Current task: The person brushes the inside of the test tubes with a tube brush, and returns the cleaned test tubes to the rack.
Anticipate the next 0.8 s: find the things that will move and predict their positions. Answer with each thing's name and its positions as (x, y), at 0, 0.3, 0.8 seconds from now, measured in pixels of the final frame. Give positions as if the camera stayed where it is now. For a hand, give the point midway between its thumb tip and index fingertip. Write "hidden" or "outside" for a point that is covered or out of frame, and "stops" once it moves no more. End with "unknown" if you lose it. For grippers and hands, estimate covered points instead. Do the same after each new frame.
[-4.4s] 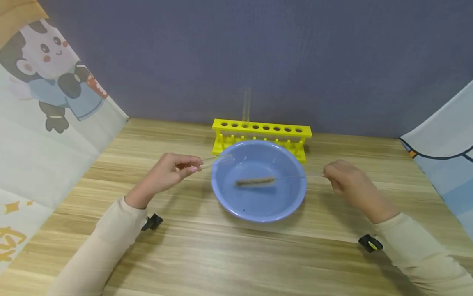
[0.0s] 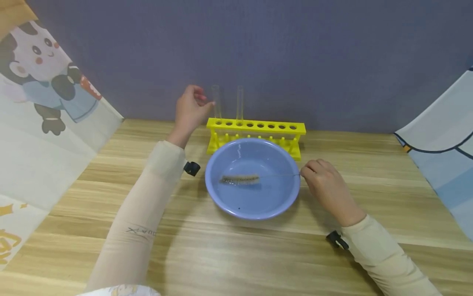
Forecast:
left hand: (211, 97) (226, 95) (242, 105)

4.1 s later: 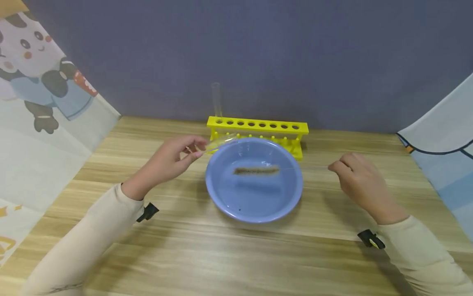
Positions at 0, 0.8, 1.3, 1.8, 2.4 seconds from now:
clear glass test tube: (203, 150) (201, 165) (204, 167) stops
wire tube brush with tan bristles: (278, 169) (290, 166) stops
left hand: (205, 150) (202, 166) (207, 169) (209, 171) (209, 172)
right hand: (340, 168) (359, 160) (362, 155) (362, 155) (359, 156)

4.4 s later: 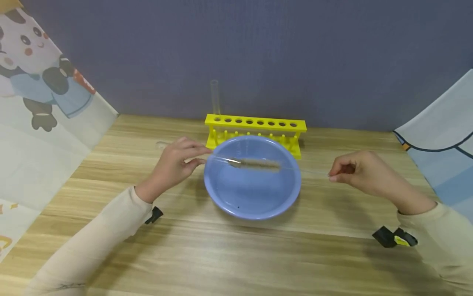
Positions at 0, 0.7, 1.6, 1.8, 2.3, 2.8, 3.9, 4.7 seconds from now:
clear glass test tube: (199, 154) (200, 156) (207, 161) (208, 163) (209, 164) (211, 164) (215, 167) (223, 166)
wire tube brush with tan bristles: (280, 167) (274, 171) (269, 167) (267, 167) (264, 165) (262, 165) (256, 169) (251, 169)
left hand: (209, 159) (212, 158) (219, 163) (221, 165) (224, 165) (226, 166) (232, 172) (240, 169)
right hand: (334, 182) (330, 191) (323, 178) (320, 176) (321, 170) (319, 168) (312, 172) (302, 177)

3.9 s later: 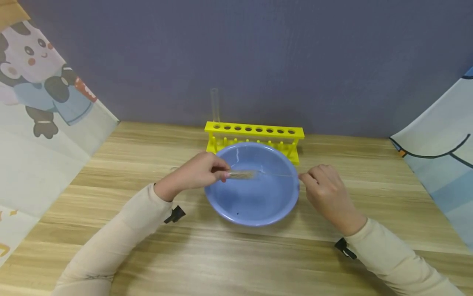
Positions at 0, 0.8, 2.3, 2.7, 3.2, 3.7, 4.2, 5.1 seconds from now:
clear glass test tube: (214, 173) (222, 171) (236, 171) (236, 171) (233, 171) (232, 171) (232, 175) (233, 176)
wire tube brush with tan bristles: (255, 174) (250, 174) (241, 172) (238, 171) (236, 172) (235, 172) (237, 175) (247, 177)
left hand: (231, 177) (239, 175) (252, 176) (252, 175) (251, 175) (251, 176) (249, 179) (246, 181)
right hand: (309, 177) (299, 183) (292, 190) (288, 188) (285, 189) (287, 183) (294, 180) (307, 179)

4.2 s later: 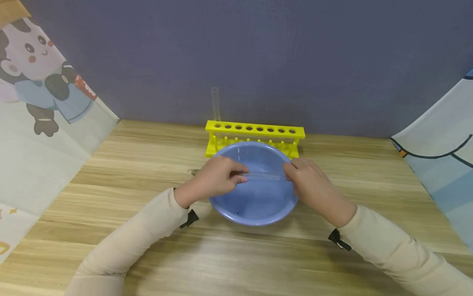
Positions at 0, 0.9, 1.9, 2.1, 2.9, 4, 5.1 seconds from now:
clear glass test tube: (234, 174) (234, 176) (231, 177) (230, 176) (225, 173) (225, 169) (209, 167)
wire tube brush with tan bristles: (238, 174) (248, 176) (253, 177) (253, 177) (250, 175) (256, 173) (269, 170)
left hand: (250, 178) (247, 181) (242, 182) (243, 181) (240, 177) (238, 172) (221, 169)
right hand: (295, 179) (308, 178) (314, 181) (306, 181) (298, 183) (309, 185) (322, 180)

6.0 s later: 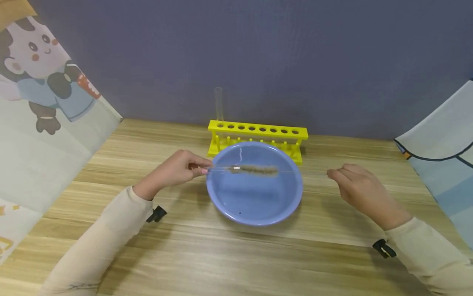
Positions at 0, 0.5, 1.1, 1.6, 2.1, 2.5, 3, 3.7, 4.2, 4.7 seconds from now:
wire tube brush with tan bristles: (278, 172) (283, 174) (289, 172) (294, 171) (294, 174) (294, 172) (291, 174) (287, 176) (283, 177) (279, 182)
right hand: (339, 176) (348, 177) (355, 174) (360, 173) (360, 175) (360, 175) (358, 176) (346, 181) (339, 190) (338, 204)

